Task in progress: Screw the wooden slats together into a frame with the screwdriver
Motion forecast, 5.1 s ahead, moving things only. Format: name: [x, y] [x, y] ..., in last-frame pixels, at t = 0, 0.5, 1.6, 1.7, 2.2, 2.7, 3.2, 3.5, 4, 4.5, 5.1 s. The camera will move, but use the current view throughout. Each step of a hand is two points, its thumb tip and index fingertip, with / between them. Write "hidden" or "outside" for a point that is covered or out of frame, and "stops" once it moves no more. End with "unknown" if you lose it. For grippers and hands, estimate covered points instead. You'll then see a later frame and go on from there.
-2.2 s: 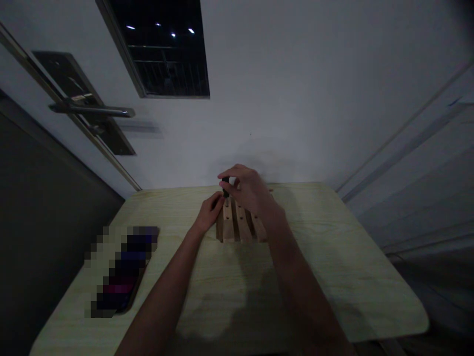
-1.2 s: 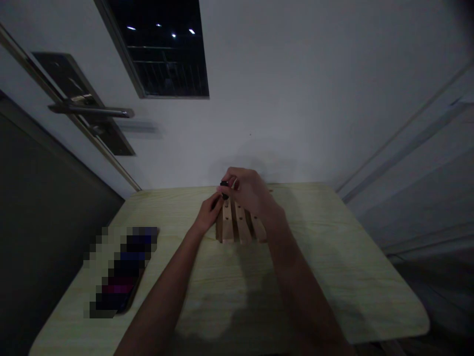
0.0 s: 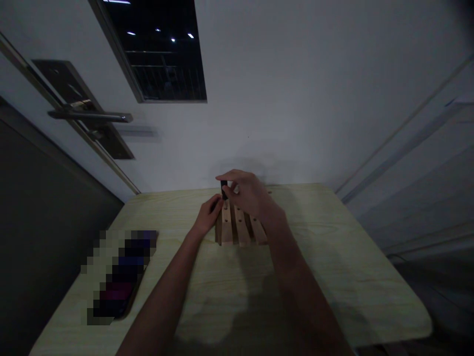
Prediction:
right hand: [225, 187]/[214, 181] [220, 189]/[216, 187] [221, 193]/[209, 187] [223, 192]/[208, 186] [217, 193]/[210, 190] [219, 189]/[205, 187] [217, 189]/[217, 188] [218, 189]/[214, 184] [222, 192]/[218, 188] [224, 190]/[215, 185] [229, 190]/[213, 186]

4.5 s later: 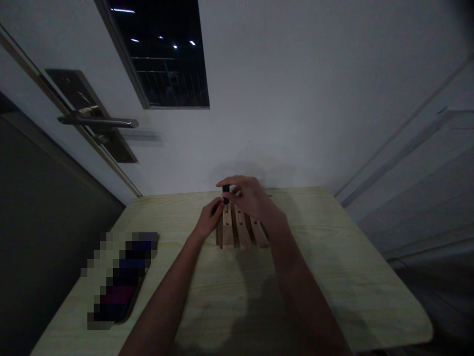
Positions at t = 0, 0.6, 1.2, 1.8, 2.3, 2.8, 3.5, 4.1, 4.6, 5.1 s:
right hand: [225, 194]/[216, 188] [230, 193]/[214, 189] [223, 193]/[227, 193] [231, 196]/[217, 185] [224, 197]/[220, 195] [222, 197]/[222, 198] [223, 196]/[222, 198] [231, 194]/[216, 191] [221, 197]/[223, 193] [222, 192]/[216, 187]

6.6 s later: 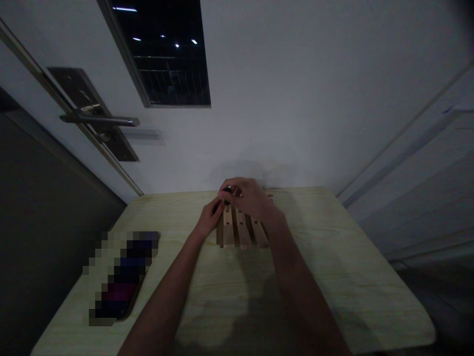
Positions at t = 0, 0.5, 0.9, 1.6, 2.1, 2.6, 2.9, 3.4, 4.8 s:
right hand: [220, 193]/[221, 197] [219, 190]/[232, 195] [220, 189]/[229, 196] [231, 189]/[221, 185] [224, 191]/[221, 189] [226, 191]/[218, 189] [229, 192]/[218, 188] [222, 191]/[219, 189] [227, 189]/[220, 185]

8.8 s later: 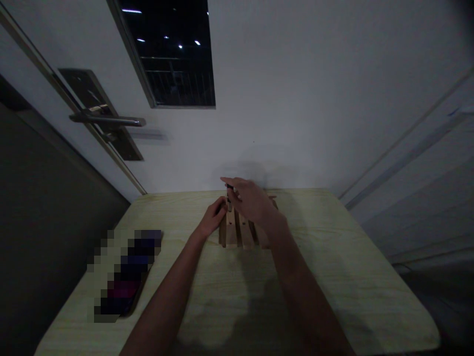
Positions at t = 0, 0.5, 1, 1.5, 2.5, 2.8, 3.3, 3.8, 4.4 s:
right hand: [230, 190]/[221, 180] [226, 191]/[225, 189] [231, 187]/[220, 179] [230, 188]/[220, 184] [227, 192]/[221, 186] [229, 187]/[222, 182] [229, 187]/[225, 185] [225, 190]/[225, 184] [230, 190]/[222, 181]

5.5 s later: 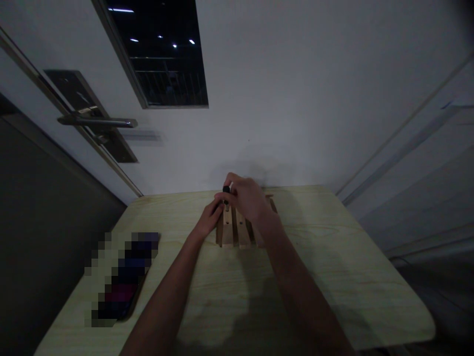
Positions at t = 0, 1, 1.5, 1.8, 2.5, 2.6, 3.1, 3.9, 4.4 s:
right hand: [216, 191]/[224, 191] [222, 188]/[221, 189] [230, 194]/[217, 185] [222, 195]/[222, 192] [222, 192]/[219, 189] [225, 190]/[218, 188] [221, 191]/[220, 189] [228, 189]/[220, 188] [227, 191]/[220, 188]

